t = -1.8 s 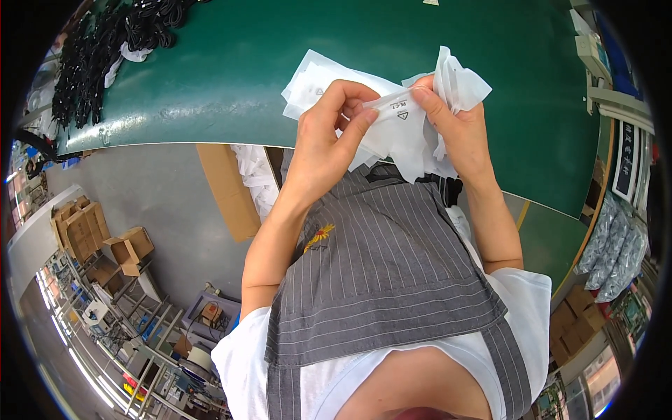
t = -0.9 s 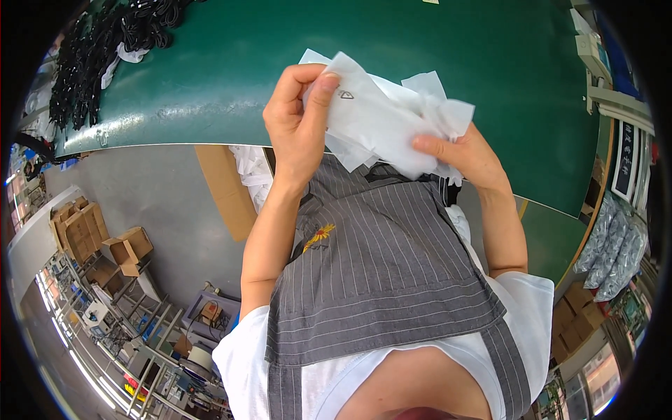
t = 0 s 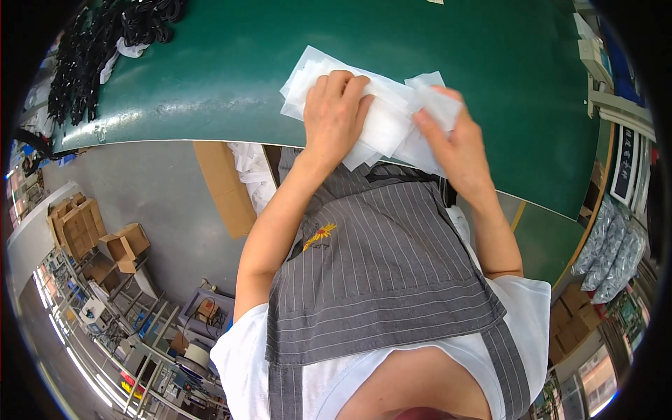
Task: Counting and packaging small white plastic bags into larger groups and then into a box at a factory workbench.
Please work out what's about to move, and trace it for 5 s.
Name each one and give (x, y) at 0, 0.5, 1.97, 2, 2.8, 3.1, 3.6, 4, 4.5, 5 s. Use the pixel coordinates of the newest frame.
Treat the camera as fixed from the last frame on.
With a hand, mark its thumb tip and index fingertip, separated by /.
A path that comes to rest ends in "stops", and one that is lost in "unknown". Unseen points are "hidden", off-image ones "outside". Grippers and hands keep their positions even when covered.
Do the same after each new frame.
stack of flat white plastic bags: (365, 107) (365, 107) (365, 107) (365, 107) (365, 107) (365, 107) (365, 107) (347, 106) (349, 92) (359, 75)
white plastic bag: (436, 107) (420, 110) (389, 120) (386, 116) (385, 115) (384, 120) (357, 108) hidden hidden hidden
left hand: (367, 97)/(368, 83) (388, 88)/(394, 88) (340, 81)/(336, 80) (343, 82)/(340, 81) (319, 78)/(331, 90) (323, 78)/(326, 86) (337, 96)/(338, 82) (347, 144)/(346, 129) (312, 122)/(304, 106) (350, 63)/(350, 54)
right hand: (418, 117)/(427, 97) (406, 121)/(396, 107) (429, 133)/(431, 125) (431, 130)/(431, 121) (449, 125)/(440, 108) (446, 128)/(440, 124) (377, 115)/(375, 103) (366, 90)/(379, 65) (362, 100)/(366, 80) (399, 87)/(409, 41)

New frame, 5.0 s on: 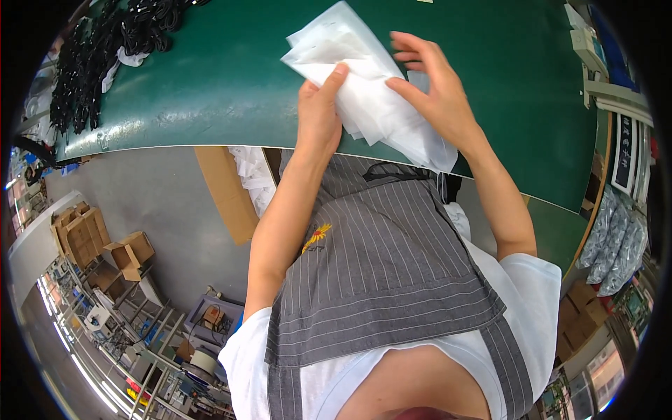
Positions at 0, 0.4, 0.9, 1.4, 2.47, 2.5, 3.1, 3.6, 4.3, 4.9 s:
stack of flat white plastic bags: (352, 76) (300, 72) (393, 113) (392, 114) (378, 84) (378, 84) (351, 90) (381, 79) (388, 94) (372, 56)
narrow translucent plastic bag: (418, 82) (439, 99) (476, 84) (495, 100) stops
left hand: (343, 65)/(343, 56) (274, 65)/(277, 52) (378, 112)/(376, 98) (379, 147)/(379, 129) (385, 86)/(335, 25) (391, 86)/(344, 23) (315, 72)/(313, 70) (344, 88)/(331, 74) (337, 103)/(334, 87) (335, 45)/(324, 26)
right hand: (392, 86)/(399, 40) (446, 118)/(449, 77) (483, 95)/(480, 68) (404, 131)/(419, 107) (427, 79)/(403, 45) (424, 79)/(402, 45) (435, 81)/(409, 73) (428, 95)/(428, 77) (438, 104)/(434, 82) (413, 58)/(412, 47)

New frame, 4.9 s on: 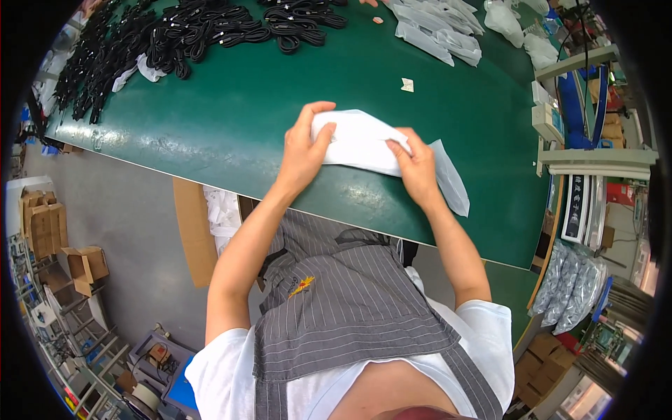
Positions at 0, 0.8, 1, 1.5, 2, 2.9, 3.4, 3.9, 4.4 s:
stack of flat white plastic bags: (360, 141) outside outside outside outside outside outside hidden hidden
bunch of crumpled white plastic bags: hidden hidden hidden hidden hidden (232, 186) (138, 244) (324, 144) (339, 143)
white plastic bag: hidden hidden hidden hidden hidden hidden hidden (398, 165) (374, 181)
white plastic bag: hidden hidden hidden hidden hidden hidden (101, 263) (279, 110) (301, 104)
left hand: (330, 123)/(325, 104) (310, 107)/(313, 100) (305, 109)/(308, 105) (214, 209)/(223, 203) (238, 175)/(232, 166) (226, 192)/(227, 185) (144, 239)/(142, 229) (334, 140)/(336, 136) (356, 147)/(352, 146)
right hand: (389, 142)/(389, 132) (434, 13)/(429, 11) (393, 13)/(382, 13) (165, 159)/(150, 152) (169, 168)/(160, 153) (173, 173)/(163, 161) (167, 170)/(157, 151) (387, 134)/(384, 134) (375, 145)/(377, 146)

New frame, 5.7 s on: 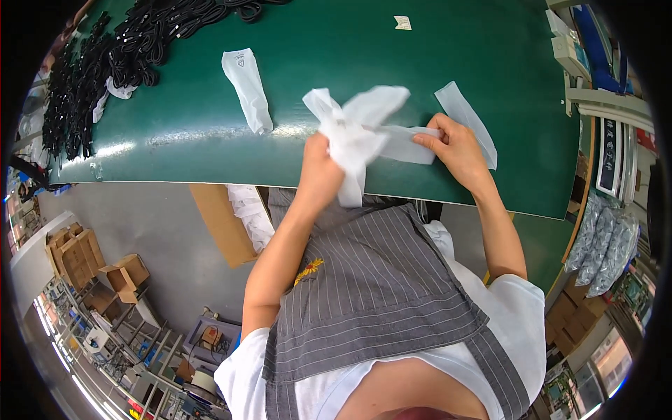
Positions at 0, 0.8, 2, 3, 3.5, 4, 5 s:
bunch of crumpled white plastic bags: (350, 134) (324, 123) (283, 144) (298, 139) (288, 137) (294, 142) (320, 137)
white plastic bag: (399, 144) (385, 130) (345, 139) (345, 139) (345, 139) (345, 139) hidden
white plastic bag: (376, 105) (351, 94) (375, 150) (382, 158) (369, 149) (373, 146) (369, 129)
left hand: (358, 135)/(361, 126) (336, 125)/(343, 108) (311, 128)/(322, 118) (319, 128)/(319, 117) (305, 127)/(302, 116) (307, 134)/(301, 119) (334, 133)/(332, 114)
right hand: (420, 137)/(435, 142) (459, 134)/(471, 108) (386, 113)/(381, 95) (366, 97)/(366, 105) (395, 151)/(397, 150) (418, 129)/(420, 125) (387, 140)/(388, 126)

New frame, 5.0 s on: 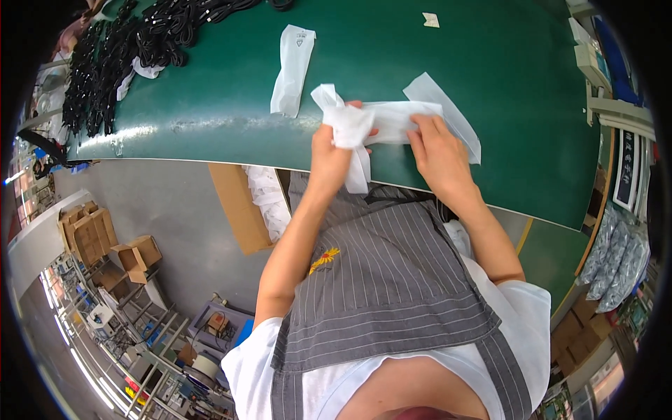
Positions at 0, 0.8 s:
white plastic bag: (394, 121) (370, 131)
right hand: (410, 133)/(412, 119) (395, 106)/(392, 101)

